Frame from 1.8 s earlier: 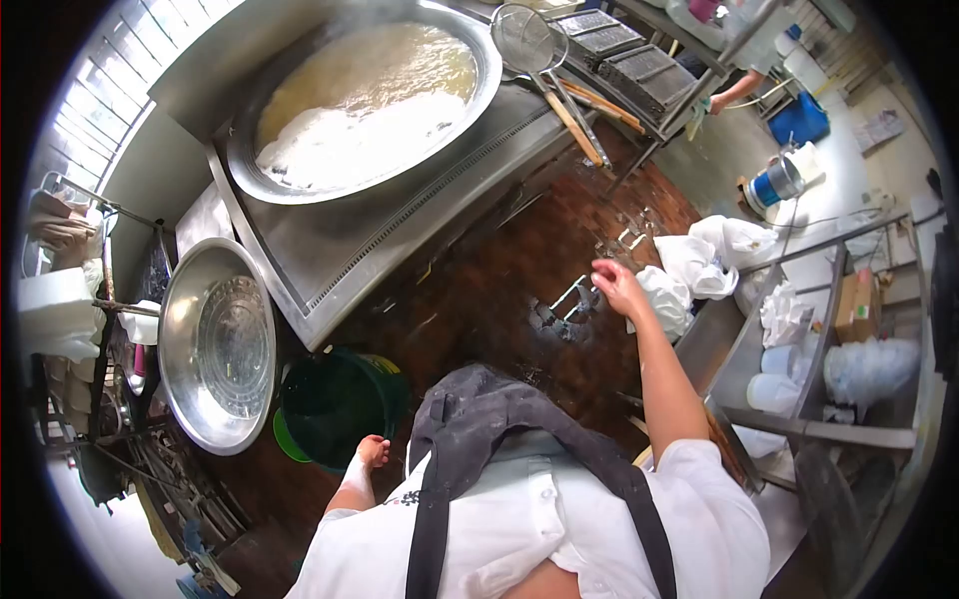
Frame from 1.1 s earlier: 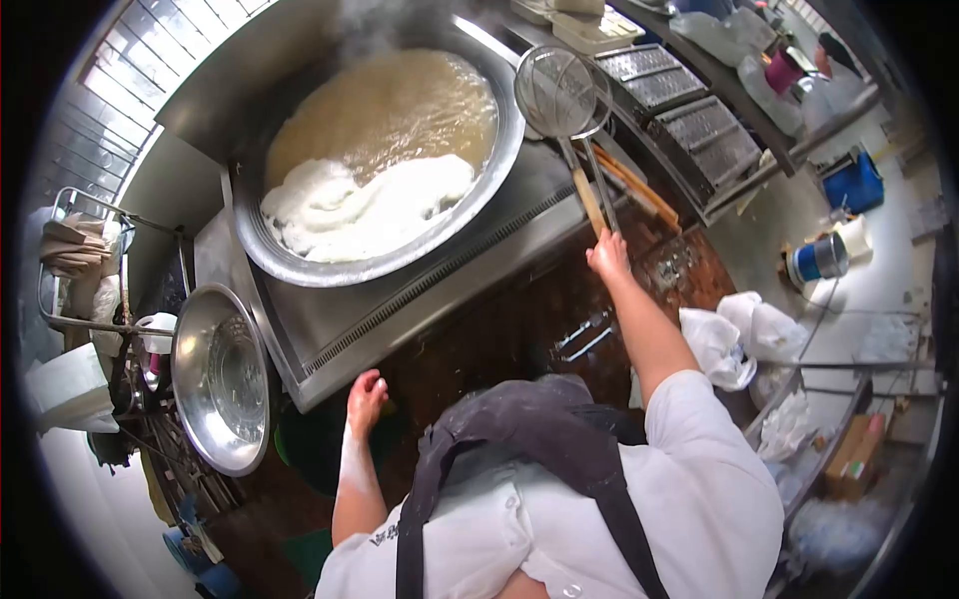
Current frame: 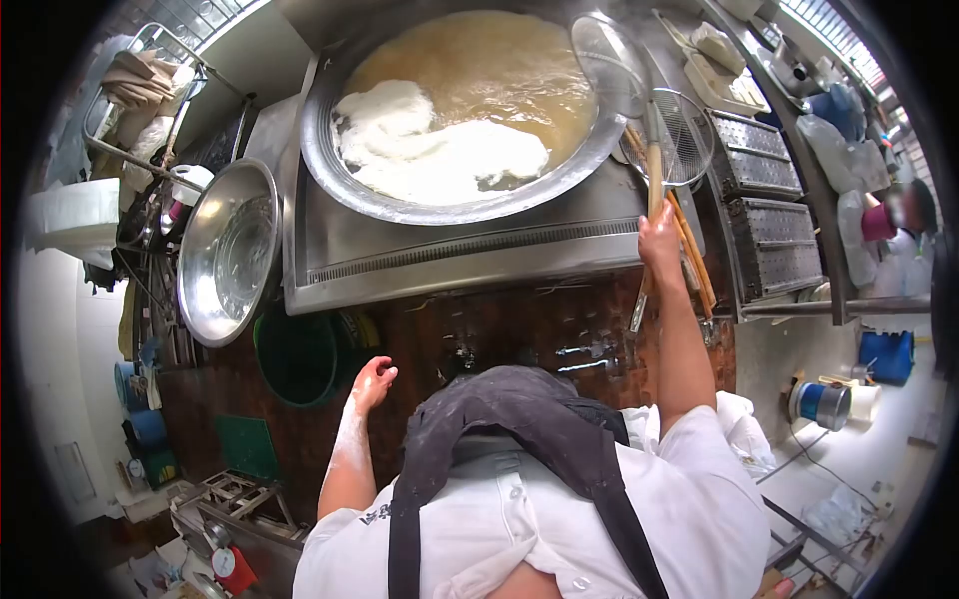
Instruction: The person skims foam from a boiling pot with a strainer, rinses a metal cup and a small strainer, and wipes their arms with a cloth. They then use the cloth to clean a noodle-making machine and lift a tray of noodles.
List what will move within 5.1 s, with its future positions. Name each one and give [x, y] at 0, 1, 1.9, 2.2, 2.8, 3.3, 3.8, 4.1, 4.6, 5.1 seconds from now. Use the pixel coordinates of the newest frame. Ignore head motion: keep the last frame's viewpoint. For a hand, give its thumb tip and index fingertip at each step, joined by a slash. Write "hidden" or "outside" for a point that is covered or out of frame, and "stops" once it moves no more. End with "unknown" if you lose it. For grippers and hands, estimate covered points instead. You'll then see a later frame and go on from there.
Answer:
mesh strainer with wooden handle: [632, 93] [372, 173] [439, 42] [485, 47] [379, 130] [360, 206] [343, 185] [509, 74] [483, 152] [367, 165]
left hand: [395, 371]/[389, 362] [307, 371]/[307, 362] [288, 305]/[288, 293] [292, 322]/[291, 313] [293, 317]/[292, 307] [289, 335]/[290, 323] stops
right hand: [644, 214]/[660, 207] [367, 341]/[377, 316] [450, 154]/[466, 137] [464, 105]/[471, 109] [388, 207]/[398, 200] [413, 306]/[415, 280] [395, 295]/[391, 275] [510, 210]/[529, 190] [422, 276]/[434, 269] [357, 309]/[368, 295]

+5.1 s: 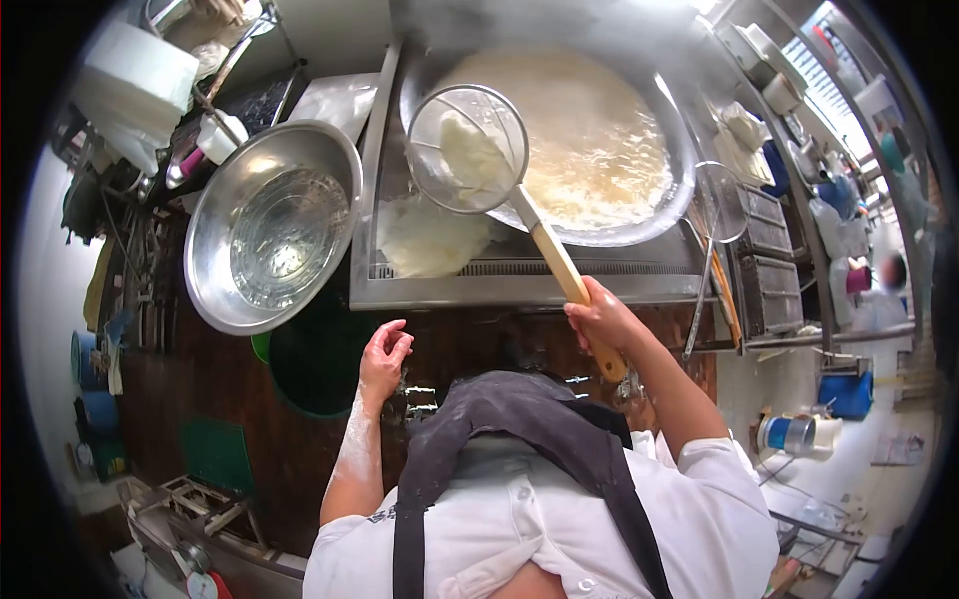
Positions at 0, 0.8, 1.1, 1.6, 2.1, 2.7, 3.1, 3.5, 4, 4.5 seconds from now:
mesh strainer with wooden handle: [489, 168] [461, 151] [642, 66] [615, 92] [560, 127] [521, 154] [500, 179] [444, 213] [542, 121] [665, 153]
left hand: [408, 337]/[405, 323] [422, 317]/[419, 306] [441, 293]/[435, 284] [452, 317]/[442, 311] [457, 319]/[449, 312] [419, 353]/[415, 340] [394, 386]/[393, 373] [401, 383]/[399, 368] [428, 362]/[424, 349] [441, 356]/[436, 344]
right hand: [566, 308]/[568, 297] [582, 278]/[585, 256] [670, 171]/[680, 165] [625, 123]/[626, 124] [573, 158]/[576, 161] [563, 267]/[570, 264] [559, 334]/[571, 325] [550, 349]/[556, 324] [612, 281]/[621, 258] [675, 237]/[677, 240]

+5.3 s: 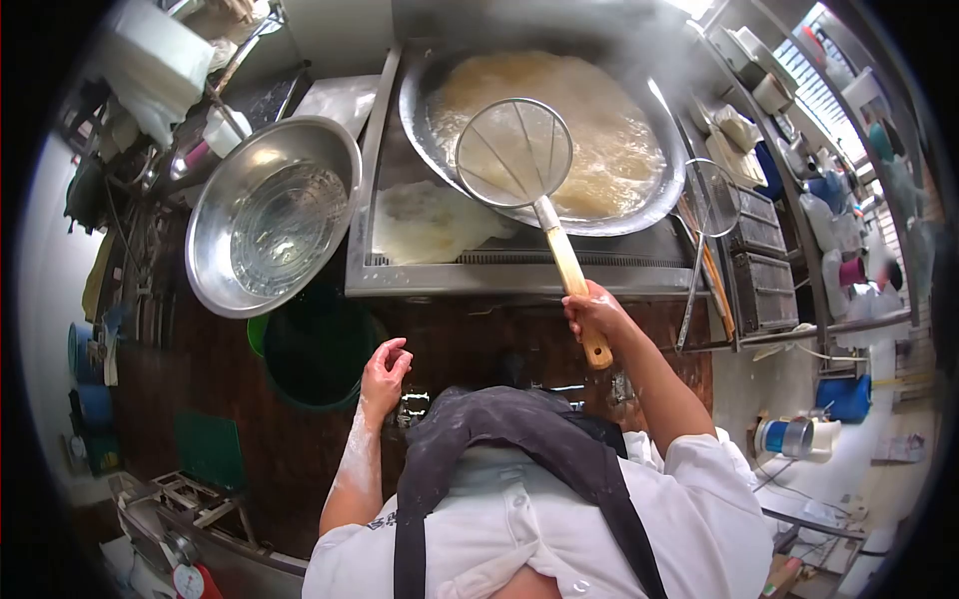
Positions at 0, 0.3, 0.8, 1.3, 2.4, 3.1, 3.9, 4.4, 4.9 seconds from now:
mesh strainer with wooden handle: [526, 174] [464, 188] [428, 210] [647, 74] [538, 121] [501, 167] [444, 190] [655, 79] [614, 119]
left hand: [407, 355]/[405, 343] [381, 375]/[379, 362] [381, 367]/[380, 353] [425, 296]/[421, 287] [432, 317]/[427, 311] [380, 360]/[380, 348] [395, 354]/[395, 342] [435, 308]/[429, 300] [444, 322]/[436, 316]
right hand: [563, 301]/[570, 294] [544, 333]/[552, 317] [537, 322]/[539, 300] [659, 188]/[672, 179] [573, 180]/[575, 178] [548, 307]/[558, 299] [545, 321]/[548, 294] [664, 165]/[676, 159] [637, 161]/[635, 164]

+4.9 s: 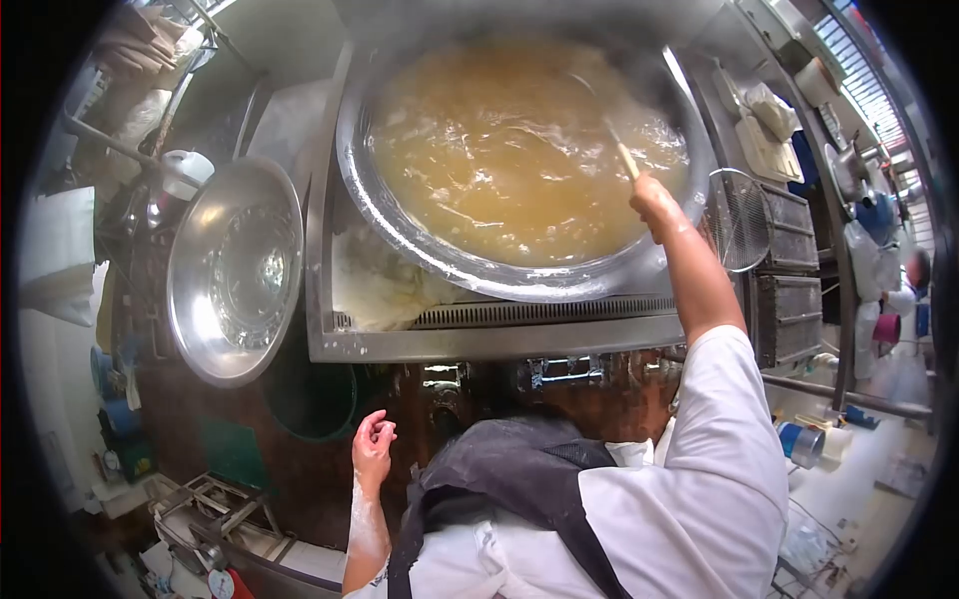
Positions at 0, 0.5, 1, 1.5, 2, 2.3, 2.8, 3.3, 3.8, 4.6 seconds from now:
mesh strainer with wooden handle: [611, 132] [515, 188] [447, 269] [367, 319] [361, 267] [605, 85] [627, 94] [542, 144] [493, 251] [355, 297]
left hand: [390, 425]/[384, 413] [374, 440]/[371, 426] [368, 459]/[366, 444] [362, 476]/[360, 462] [365, 462]/[362, 448] [369, 436]/[365, 422] [391, 441]/[385, 431] [393, 442]/[388, 430] [370, 448]/[367, 434] [351, 473]/[348, 459]
right hand: [641, 194]/[639, 195] [571, 283]/[577, 282] [531, 414]/[540, 398] [499, 430]/[503, 412] [507, 406]/[509, 385] [633, 265]/[653, 245] [645, 155]/[644, 163] [592, 219]/[594, 215] [556, 389]/[567, 371] [497, 433]/[500, 406]

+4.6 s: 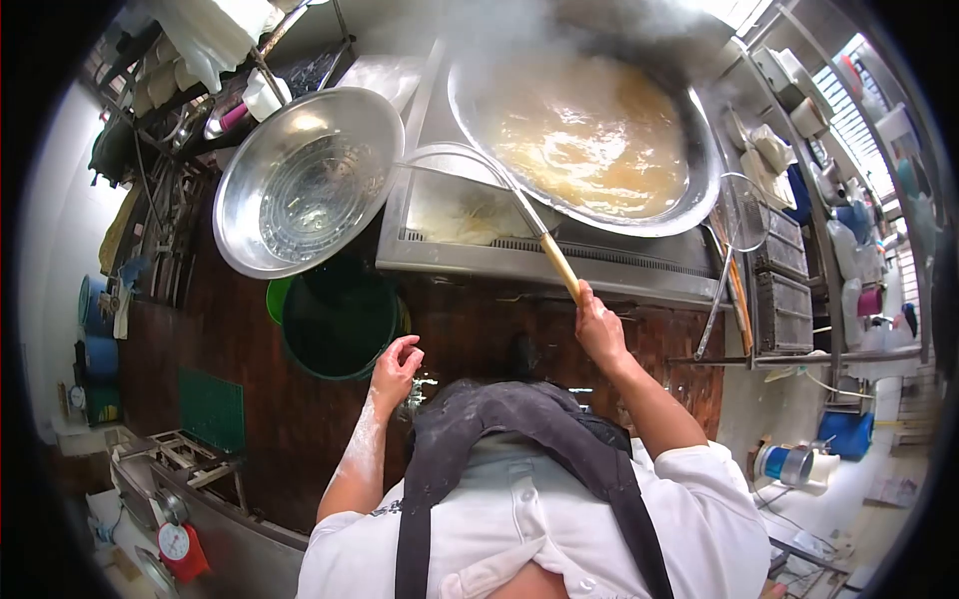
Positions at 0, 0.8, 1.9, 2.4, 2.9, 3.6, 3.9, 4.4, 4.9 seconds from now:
mesh strainer with wooden handle: [482, 171] [695, 96] [597, 165] [542, 150] [481, 173] [694, 95] [666, 99] [602, 137] [559, 132]
left hand: [420, 353]/[418, 341] [474, 290]/[466, 283] [461, 312]/[459, 302] [425, 347]/[424, 335] [417, 348]/[415, 336] [466, 294]/[459, 289] [471, 307]/[461, 304] [474, 313]/[467, 307] [444, 329]/[440, 317]
right hand: [581, 311]/[587, 284] [708, 161]/[714, 159] [631, 267]/[636, 264] [597, 292]/[604, 282] [576, 302]/[581, 285] [706, 161]/[713, 161] [682, 122]/[677, 134] [621, 166]/[622, 166] [609, 223]/[614, 220]

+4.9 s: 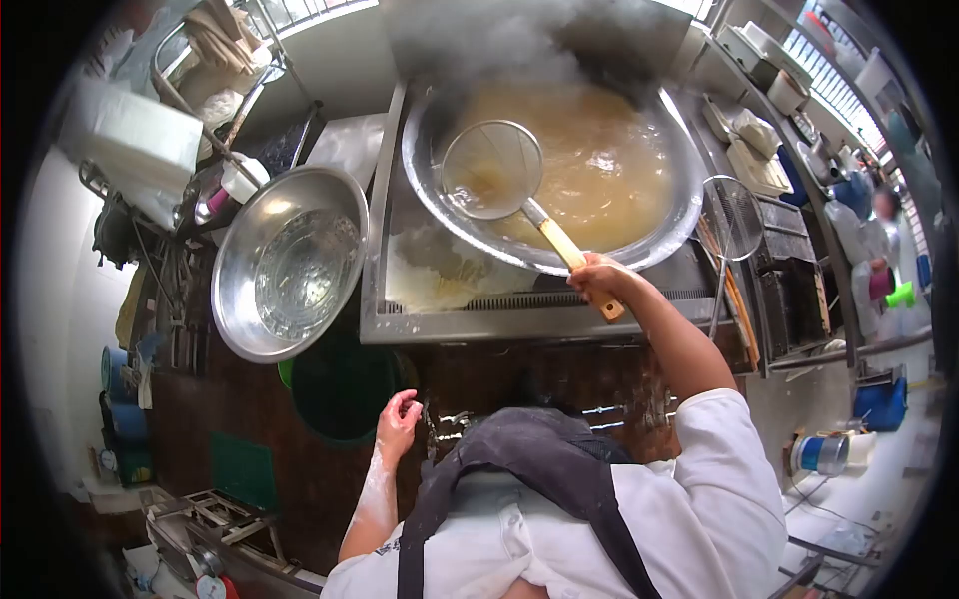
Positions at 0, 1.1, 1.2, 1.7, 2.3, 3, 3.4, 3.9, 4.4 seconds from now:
mesh strainer with wooden handle: [508, 186] [461, 228] [502, 180] [730, 214] [729, 234] [731, 236] [722, 236] stops
metal cup with long handle: hidden [824, 162] [824, 162] [824, 162] [824, 162] [824, 162] [824, 162] [824, 162] [815, 145]
left hand: [417, 405]/[415, 393] [464, 446]/[460, 432] [484, 446]/[480, 432] [544, 432]/[536, 420] [568, 421]/[561, 409] [567, 415]/[558, 403] [581, 374]/[575, 362] [639, 342]/[631, 332] [631, 350]/[617, 343]
right hand: [567, 279]/[572, 275] [576, 357]/[577, 331] [606, 351]/[610, 321] [719, 317]/[730, 310] [704, 330]/[725, 314] [707, 333]/[730, 309] [699, 342]/[701, 322] [823, 212]/[818, 210] [824, 155]/[823, 158]

